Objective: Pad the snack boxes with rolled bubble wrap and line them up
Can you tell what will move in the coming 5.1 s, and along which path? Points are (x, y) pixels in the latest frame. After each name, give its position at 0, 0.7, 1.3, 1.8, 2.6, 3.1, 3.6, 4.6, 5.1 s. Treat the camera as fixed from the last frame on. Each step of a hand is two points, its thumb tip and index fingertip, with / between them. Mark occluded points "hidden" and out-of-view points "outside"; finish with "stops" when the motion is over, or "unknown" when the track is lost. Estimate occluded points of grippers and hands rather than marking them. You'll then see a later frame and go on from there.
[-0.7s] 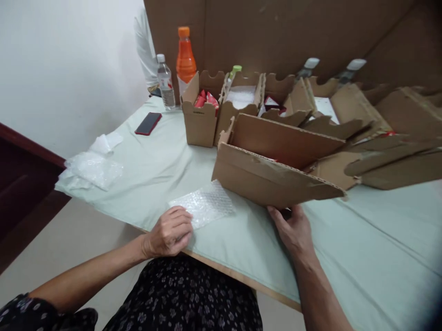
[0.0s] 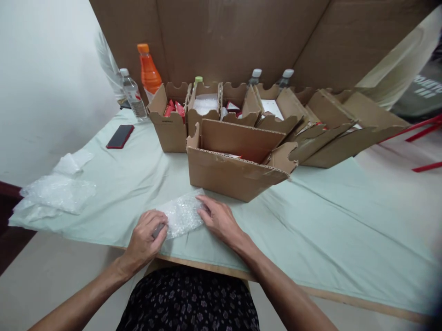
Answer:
open cardboard box of red snack packets: (236, 161) (236, 161) (236, 148) stops
clear bubble wrap sheet: (182, 214) (224, 217) (224, 217) (224, 214) (209, 202) (228, 209) (222, 212) (221, 222) (226, 221)
left hand: (164, 222)/(168, 224) (176, 198)/(177, 172) (204, 168)/(204, 156) (188, 190)/(190, 182) (193, 192)/(192, 182) (193, 199)/(193, 182) (193, 209)/(197, 205) (220, 218)/(216, 195) (213, 216)/(209, 194)
right hand: (201, 209)/(195, 198) (265, 214)/(274, 199) (251, 176)/(251, 167) unknown

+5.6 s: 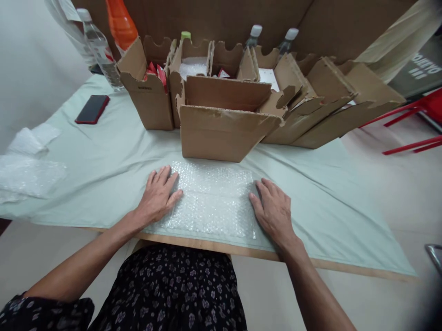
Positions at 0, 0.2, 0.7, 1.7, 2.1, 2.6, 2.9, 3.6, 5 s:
clear bubble wrap sheet: (209, 200) (209, 201) (209, 198) (206, 202) (206, 204) (196, 203) (194, 209) (202, 216) (203, 194)
left hand: (178, 190)/(177, 175) (177, 177)/(178, 165) (178, 179)/(176, 157) (157, 188)/(175, 184) (174, 187)/(175, 186) (169, 178)/(167, 177) (171, 170)/(175, 166) (200, 213)/(209, 214) (197, 218)/(199, 200)
right hand: (251, 193)/(252, 182) (241, 179)/(245, 170) (244, 177)/(245, 176) (254, 209)/(248, 205) (241, 196)/(238, 196) (231, 200)/(229, 200) (226, 219)/(221, 209) (207, 260)/(200, 251) (213, 218)/(207, 212)

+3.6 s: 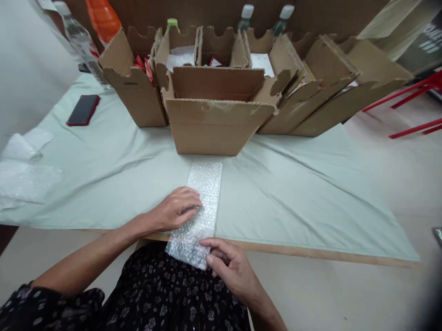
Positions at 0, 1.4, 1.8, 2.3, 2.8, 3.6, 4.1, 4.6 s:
clear bubble wrap sheet: (199, 211) (199, 189) (203, 193) (202, 193) (200, 190) (196, 201) (234, 183) (307, 100)
left hand: (197, 209)/(206, 209) (194, 214)/(195, 196) (190, 204)/(195, 197) (195, 211)/(198, 204) (188, 194)/(188, 181) (195, 203)/(194, 198) (182, 164)/(184, 137) (179, 130)/(193, 129)
right hand: (205, 256)/(198, 246) (210, 214)/(205, 207) (211, 206)/(209, 201) (212, 209)/(206, 204) (213, 202)/(208, 194) (203, 212)/(202, 197) (244, 191)/(242, 189) (315, 108)/(321, 106)

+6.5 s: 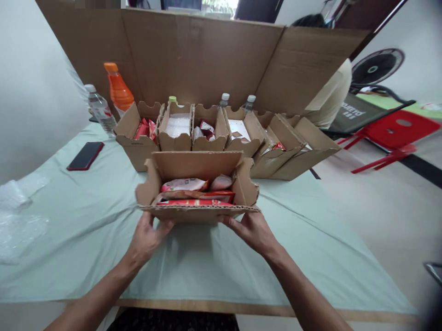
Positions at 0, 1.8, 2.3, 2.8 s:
open cardboard box of red snack packets: (198, 189) (149, 208) (93, 189) (106, 148)
clear bubble wrap sheet: (221, 183) (167, 227) (119, 198) hidden
right hand: (219, 213)/(221, 191) (164, 268)/(168, 223) (126, 221)/(120, 190) (134, 197)/(126, 181)

